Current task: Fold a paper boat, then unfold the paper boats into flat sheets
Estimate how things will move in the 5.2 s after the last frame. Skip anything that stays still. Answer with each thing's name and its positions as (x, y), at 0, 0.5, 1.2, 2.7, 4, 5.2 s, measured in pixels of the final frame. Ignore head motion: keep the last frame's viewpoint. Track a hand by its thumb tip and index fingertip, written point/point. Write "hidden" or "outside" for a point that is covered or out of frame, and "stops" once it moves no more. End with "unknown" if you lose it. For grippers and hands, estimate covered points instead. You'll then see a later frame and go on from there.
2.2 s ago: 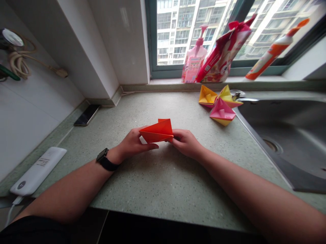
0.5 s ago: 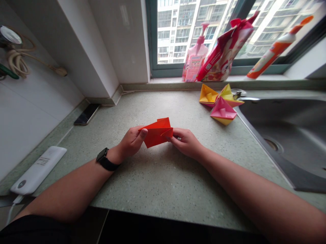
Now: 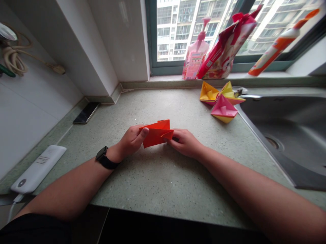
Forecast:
orange folded paper: (158, 134) (159, 131) (160, 133) (160, 134) (159, 139) (161, 142)
left hand: (150, 129)/(151, 137) (152, 130)/(153, 131) (155, 136)/(156, 124) (157, 144)/(158, 147) (163, 174)/(174, 149) (155, 140)/(160, 141)
right hand: (166, 139)/(161, 142) (169, 136)/(162, 139) (172, 132)/(163, 130) (171, 133)/(162, 134) (164, 138)/(158, 132) (168, 139)/(163, 135)

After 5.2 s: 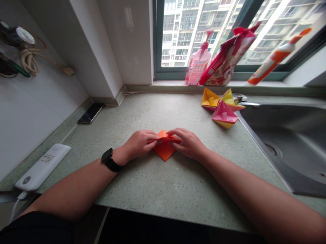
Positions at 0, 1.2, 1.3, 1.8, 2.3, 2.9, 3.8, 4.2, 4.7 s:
orange folded paper: (165, 144) (162, 142) (162, 142) (163, 142) (162, 142) (163, 142) (163, 139) (160, 131) (163, 133)
left hand: (159, 142)/(163, 144) (156, 139)/(162, 137) (157, 142)/(165, 141) (152, 146)/(163, 147) unknown
right hand: (170, 142)/(166, 137) (167, 146)/(161, 146) (167, 145)/(161, 145) (170, 141)/(167, 143) (172, 140)/(170, 143) (168, 144)/(163, 145) (173, 137)/(174, 141) (168, 140)/(167, 139) (174, 135)/(171, 137)

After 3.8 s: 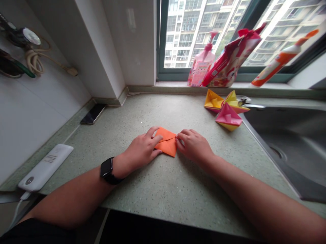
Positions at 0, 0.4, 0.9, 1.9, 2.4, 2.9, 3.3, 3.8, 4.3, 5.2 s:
orange folded paper: (166, 141) (163, 133) (166, 134) (171, 150) (169, 145) (165, 139) (164, 140) (165, 141) (164, 141) (164, 138)
left hand: (160, 151)/(160, 142) (155, 137)/(158, 137) (162, 140)/(164, 131) (164, 136)/(162, 135) (169, 161)/(171, 144) (159, 146)/(159, 149) (162, 143)/(163, 139) (162, 140)/(157, 147) (160, 140)/(156, 146) (159, 146)/(169, 148)
right hand: (177, 139)/(177, 142) (171, 142)/(170, 140) (178, 137)/(174, 139) (173, 146)/(168, 137) (173, 142)/(170, 145) (173, 144)/(170, 145) (172, 144)/(168, 139) (171, 143)/(173, 147) (171, 143)/(169, 144) (172, 143)/(167, 145)

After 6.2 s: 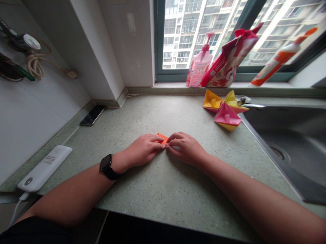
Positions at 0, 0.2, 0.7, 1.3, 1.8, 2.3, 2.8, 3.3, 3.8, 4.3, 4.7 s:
left hand: (162, 150)/(168, 150) (162, 151)/(168, 150) (162, 151)/(167, 151) (159, 152)/(158, 155) (154, 148)/(150, 151) (160, 151)/(161, 152) (158, 151)/(157, 154) (157, 149)/(155, 150) (155, 146)/(158, 141) stops
right hand: (168, 146)/(167, 150) (168, 146)/(167, 150) (168, 147)/(167, 150) (166, 151)/(164, 152) (166, 149)/(165, 152) (167, 150)/(166, 152) (176, 148)/(176, 152) (179, 143)/(173, 137) (169, 147)/(165, 143) (167, 147)/(163, 144) (167, 148)/(162, 143)

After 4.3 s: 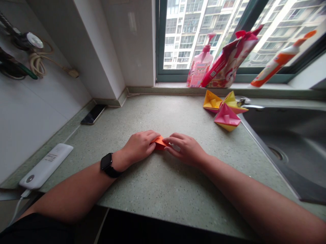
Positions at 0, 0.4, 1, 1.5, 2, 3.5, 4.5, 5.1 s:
orange folded paper: (160, 142) (160, 142) (165, 142) (166, 139) (168, 141) (164, 149) (164, 151) (163, 152)
left hand: (155, 144)/(160, 139) (154, 143)/(160, 140) (157, 141)/(166, 137) (157, 141)/(167, 132) (158, 141)/(171, 136) (160, 146)/(167, 138) (160, 149)/(167, 141) (161, 157)/(167, 144)
right hand: (167, 146)/(164, 143) (167, 148)/(162, 142) (168, 148)/(163, 132) (176, 143)/(167, 128) (177, 145)/(167, 131) (169, 143)/(164, 140) (169, 146)/(166, 146) (165, 155)/(165, 146)

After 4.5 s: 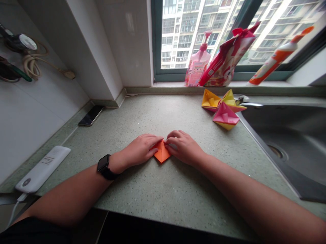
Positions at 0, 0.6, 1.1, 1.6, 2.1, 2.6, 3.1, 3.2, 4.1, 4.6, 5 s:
orange folded paper: (162, 151) (161, 152) (162, 152) (161, 152) (160, 151) (161, 151) (161, 150) (161, 149) (163, 145) (163, 144) (170, 145)
left hand: (158, 150)/(165, 141) (159, 158)/(165, 144) (163, 163)/(166, 144) (159, 157)/(164, 144) (159, 155)/(164, 141) (158, 149)/(162, 137) (160, 151)/(159, 135) (163, 161)/(162, 137) (163, 149)/(164, 146) (158, 146)/(161, 146) (158, 145)/(160, 146)
right hand: (167, 146)/(165, 146) (164, 155)/(164, 147) (163, 159)/(162, 143) (163, 157)/(161, 143) (163, 151)/(161, 143) (163, 150)/(162, 143) (164, 149)/(161, 140) (164, 149)/(161, 140) (165, 146)/(165, 148) (166, 145)/(167, 148) (174, 136)/(174, 140)

